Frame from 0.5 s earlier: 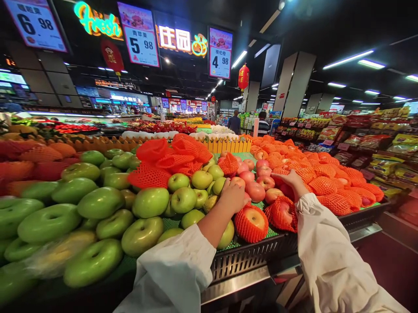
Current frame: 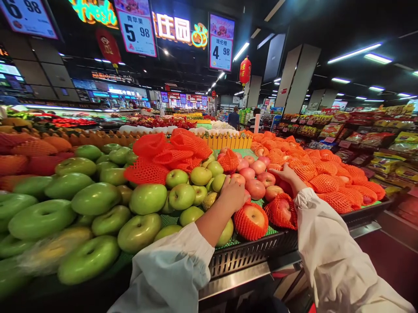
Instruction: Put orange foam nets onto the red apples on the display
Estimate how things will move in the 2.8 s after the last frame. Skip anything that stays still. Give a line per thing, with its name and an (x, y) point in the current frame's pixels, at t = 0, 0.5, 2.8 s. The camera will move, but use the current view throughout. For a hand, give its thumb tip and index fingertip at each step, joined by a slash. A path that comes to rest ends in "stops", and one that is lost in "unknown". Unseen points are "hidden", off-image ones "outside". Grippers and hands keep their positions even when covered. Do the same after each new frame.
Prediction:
orange foam net: (228, 161) (228, 161) (243, 169)
left hand: (248, 196)/(240, 187) (249, 196)/(240, 188) (237, 168)/(232, 163)
right hand: (269, 170)/(281, 168) (271, 170)/(281, 168) (248, 157)/(247, 159)

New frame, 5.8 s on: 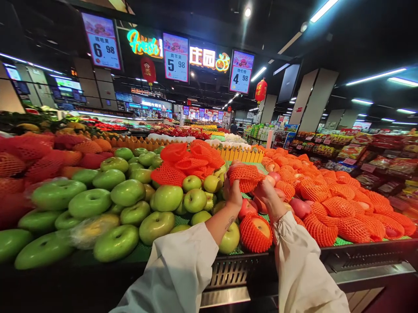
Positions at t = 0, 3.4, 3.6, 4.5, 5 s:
orange foam net: (246, 177) (250, 187) (249, 187) (266, 173) (256, 185)
left hand: (236, 178)/(235, 172) (235, 170)/(229, 169) (231, 169)/(225, 165) (249, 177)/(245, 176) unknown

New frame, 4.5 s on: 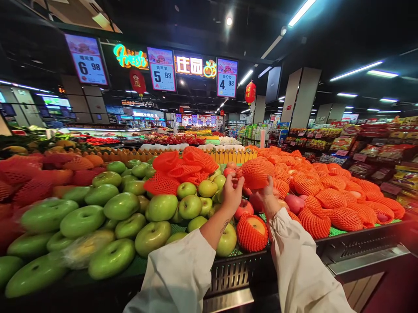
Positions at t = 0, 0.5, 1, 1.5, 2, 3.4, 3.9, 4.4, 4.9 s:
orange foam net: (257, 172) (249, 185) (249, 181) (249, 179) (238, 174) (251, 170) (240, 183) hidden hidden
red apple: hidden (254, 191) (255, 179) (252, 178) (239, 174) (255, 169) (241, 184) hidden hidden

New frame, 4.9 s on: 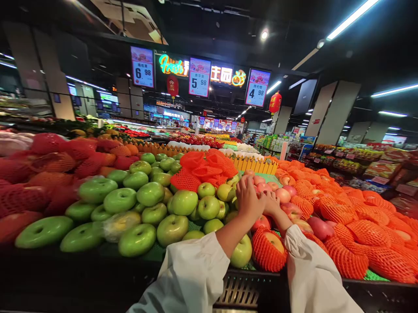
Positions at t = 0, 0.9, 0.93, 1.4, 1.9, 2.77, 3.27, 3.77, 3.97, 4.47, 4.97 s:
orange foam net: (219, 165) (223, 164) (223, 163) (258, 190) (258, 184) (259, 183) (262, 208) (260, 183) (249, 186) (235, 176) (234, 176)
left hand: (259, 193)/(253, 177) (230, 174)/(225, 171) (230, 174)/(227, 171) (247, 190)/(255, 189) (244, 181)/(238, 180) (252, 175)/(250, 179) (263, 194)/(260, 192) (246, 176)/(243, 182) (239, 176)/(237, 175) (239, 177)/(232, 167) (241, 178)/(233, 168)
right hand: (253, 204)/(256, 194) (251, 207)/(254, 193) (251, 207)/(254, 193) (259, 195)/(255, 184) (269, 185)/(271, 183) (266, 185)/(266, 186) (259, 191)/(256, 193) (278, 183)/(273, 185) (273, 192)/(276, 192) (267, 214)/(273, 217) (268, 209)/(280, 207)

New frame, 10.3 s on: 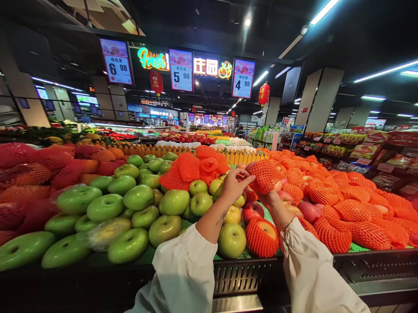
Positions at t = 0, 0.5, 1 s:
orange foam net: (264, 176) (260, 175) (253, 180)
left hand: (254, 176)/(249, 178) (243, 168)/(240, 172) (236, 164)/(232, 162)

